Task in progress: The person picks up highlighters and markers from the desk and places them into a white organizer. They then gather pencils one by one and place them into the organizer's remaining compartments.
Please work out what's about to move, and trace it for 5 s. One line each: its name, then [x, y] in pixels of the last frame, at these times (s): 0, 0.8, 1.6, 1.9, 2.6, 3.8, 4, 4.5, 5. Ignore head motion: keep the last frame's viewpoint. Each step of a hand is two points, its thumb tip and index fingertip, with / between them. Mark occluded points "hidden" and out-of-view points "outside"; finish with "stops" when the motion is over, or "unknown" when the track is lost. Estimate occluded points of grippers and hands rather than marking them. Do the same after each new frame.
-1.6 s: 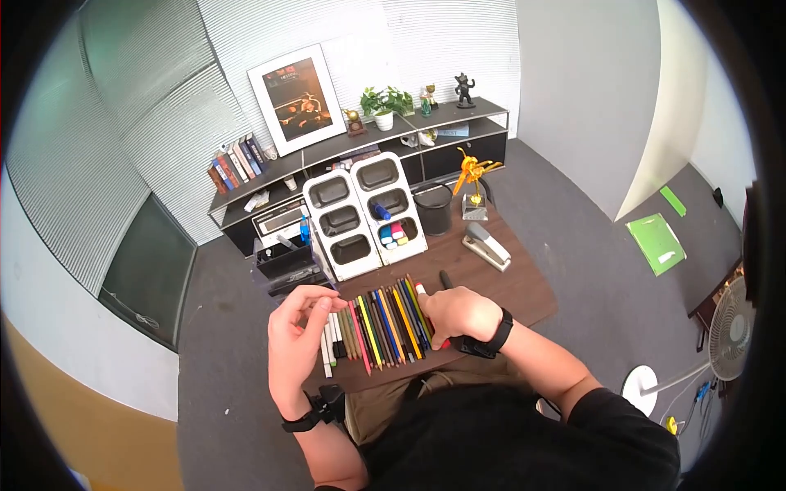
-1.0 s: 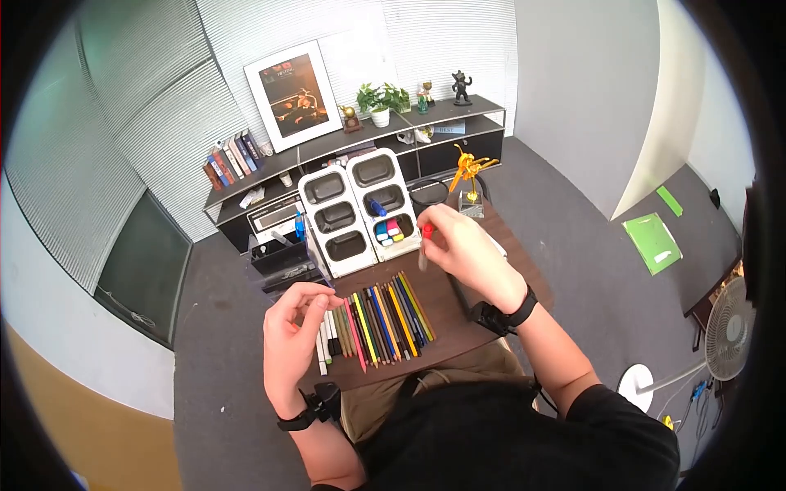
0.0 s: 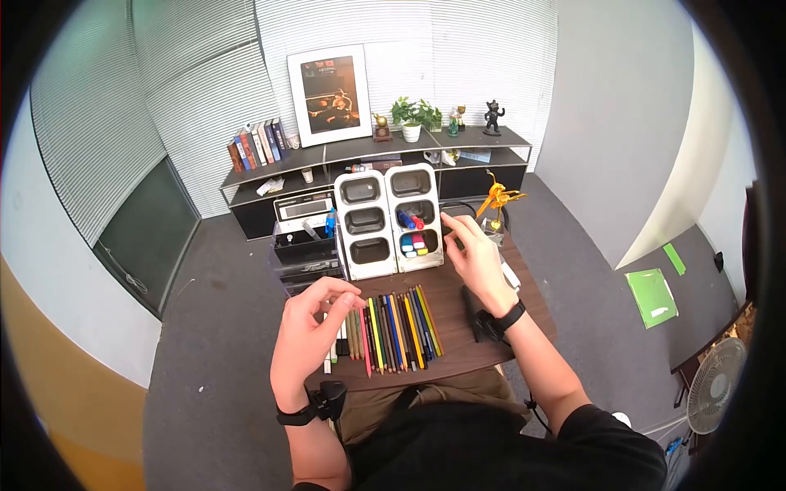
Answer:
black marker: [469, 313] [477, 316] [458, 219] [443, 223] hidden hidden hidden hidden hidden
brown pencil: [431, 319] [431, 319] [431, 319] [431, 319] [431, 319] [436, 336] [435, 333] [433, 311] [415, 288]
left hand: [352, 297]/[356, 297] [355, 295]/[363, 295] [377, 290]/[377, 279] [379, 293]/[376, 285] [374, 291]/[371, 291] [371, 292]/[366, 292] [371, 292]/[366, 293] [370, 292]/[369, 291] [388, 295]/[385, 286]
right hand: [449, 240]/[444, 217] [460, 293]/[466, 279] [460, 235]/[467, 229] [447, 236]/[452, 229] [451, 313]/[452, 301] [432, 328]/[433, 314] [427, 310]/[433, 295] [430, 303]/[432, 290] [418, 300]/[411, 283]

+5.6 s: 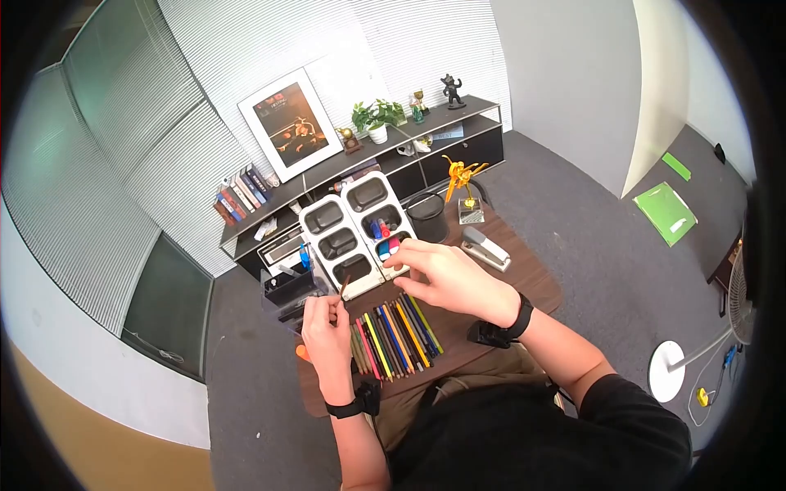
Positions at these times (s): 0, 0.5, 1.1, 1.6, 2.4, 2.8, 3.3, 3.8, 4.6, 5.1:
brown pencil: [343, 290] [354, 277] stops
olive green pencil: [425, 324] [425, 324] [425, 324] [416, 311] [418, 311] [419, 311] [421, 313] [414, 298] [335, 285] [343, 283]
left hand: [338, 304]/[335, 303] [343, 303]/[335, 290] [404, 360]/[397, 354] [440, 354]/[436, 332] [437, 352]/[431, 329] [438, 351]/[430, 335] [442, 345]/[434, 331] [429, 319]/[427, 310] [336, 304]/[332, 296] [345, 303]/[341, 297]
right hand: [399, 283]/[393, 266] [402, 283]/[392, 264] [404, 283]/[399, 270] [405, 281]/[400, 269] [405, 275]/[401, 264] [406, 272]/[402, 258] [428, 298]/[427, 281] [416, 288]/[426, 282] [404, 268]/[412, 260] [405, 266]/[409, 256]

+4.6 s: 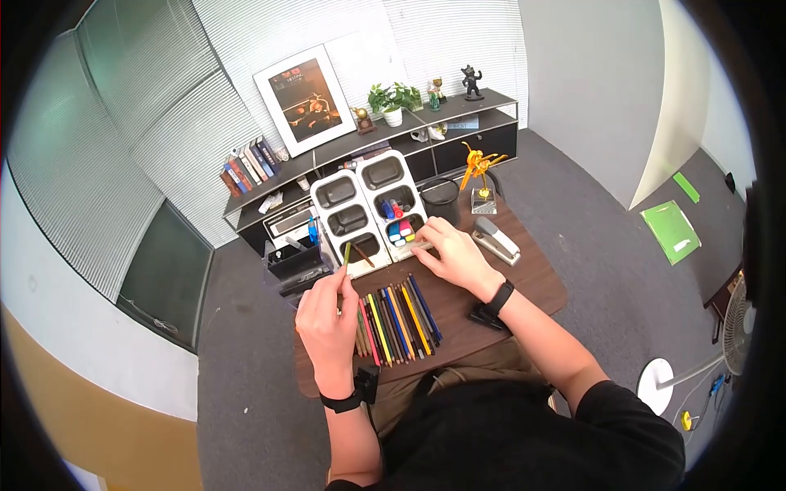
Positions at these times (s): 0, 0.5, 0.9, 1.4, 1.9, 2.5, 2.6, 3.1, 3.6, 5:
olive green pencil: [345, 261] [352, 260] [356, 258] [356, 258] [364, 257] [363, 255] [359, 254] [362, 260] stops
left hand: [344, 281]/[341, 273] [352, 281]/[349, 274] [350, 282]/[348, 273] [357, 294]/[362, 288] [361, 292]/[368, 272] [377, 297]/[386, 270] [371, 296]/[375, 270] [377, 310]/[380, 302] [378, 310]/[377, 303] [375, 311]/[369, 304]
right hand: [415, 251]/[424, 244] [417, 249]/[421, 239] [416, 249]/[420, 241] [418, 250]/[422, 246] [418, 251]/[422, 246] [418, 250]/[421, 245] [418, 251]/[421, 246] [424, 246]/[425, 239] [430, 252]/[418, 228] [364, 237]/[362, 235]

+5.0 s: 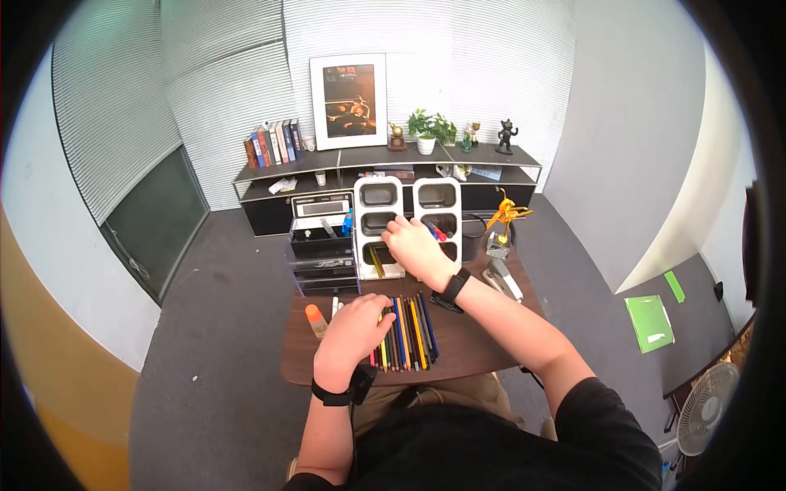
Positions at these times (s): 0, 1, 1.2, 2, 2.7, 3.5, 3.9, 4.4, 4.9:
dark blue pencil: [430, 325] [430, 325] [430, 325] [427, 315] [429, 311] [425, 312] [430, 308] [432, 315] [441, 304]
left hand: [392, 314]/[386, 307] [396, 332]/[396, 321] [428, 351]/[429, 331] [432, 362]/[434, 340] [438, 354]/[435, 332] [431, 356]/[429, 329] [446, 358]/[444, 341] [443, 353]/[443, 336] [455, 341]/[455, 331]
right hand: [393, 244]/[391, 242] [445, 261]/[446, 238] [466, 275]/[469, 255] [468, 275]/[469, 261] [468, 272]/[468, 258] stops

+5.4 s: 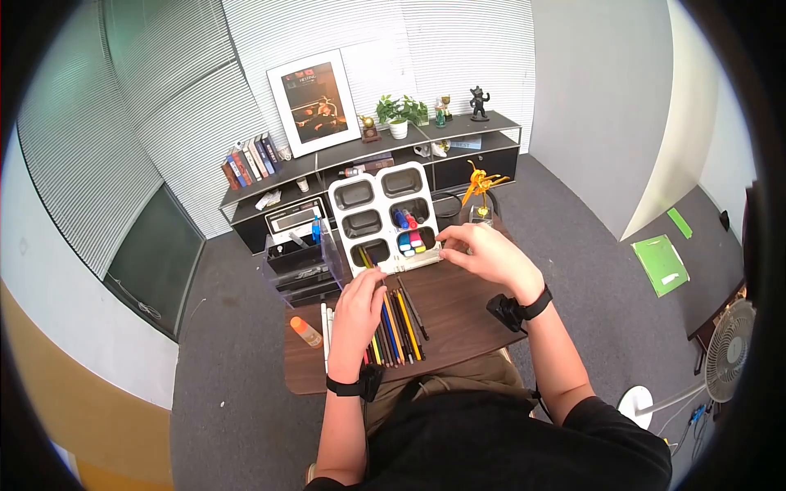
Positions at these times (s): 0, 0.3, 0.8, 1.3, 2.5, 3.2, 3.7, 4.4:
dark blue pencil: [373, 264] [377, 273] [381, 281] [381, 280] [380, 263] [370, 263] stops
left hand: [383, 289]/[381, 279] [387, 297]/[381, 295] [392, 320]/[396, 312] [390, 316]/[390, 307] [394, 310]/[403, 285] [394, 307]/[395, 283] [398, 313]/[396, 295] [432, 342]/[430, 328]

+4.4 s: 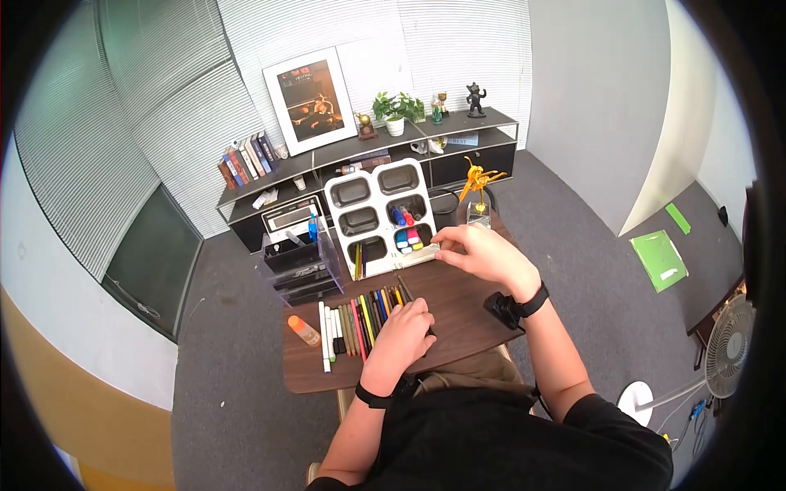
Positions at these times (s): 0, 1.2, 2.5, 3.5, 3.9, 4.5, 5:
black pencil: [408, 292] [372, 268] [378, 263] [369, 261] stops
left hand: [431, 339]/[429, 325] [373, 285]/[375, 283] [395, 303]/[403, 286] [401, 312]/[401, 292] [423, 354]/[417, 327] [437, 362]/[432, 336] [447, 348]/[444, 341]

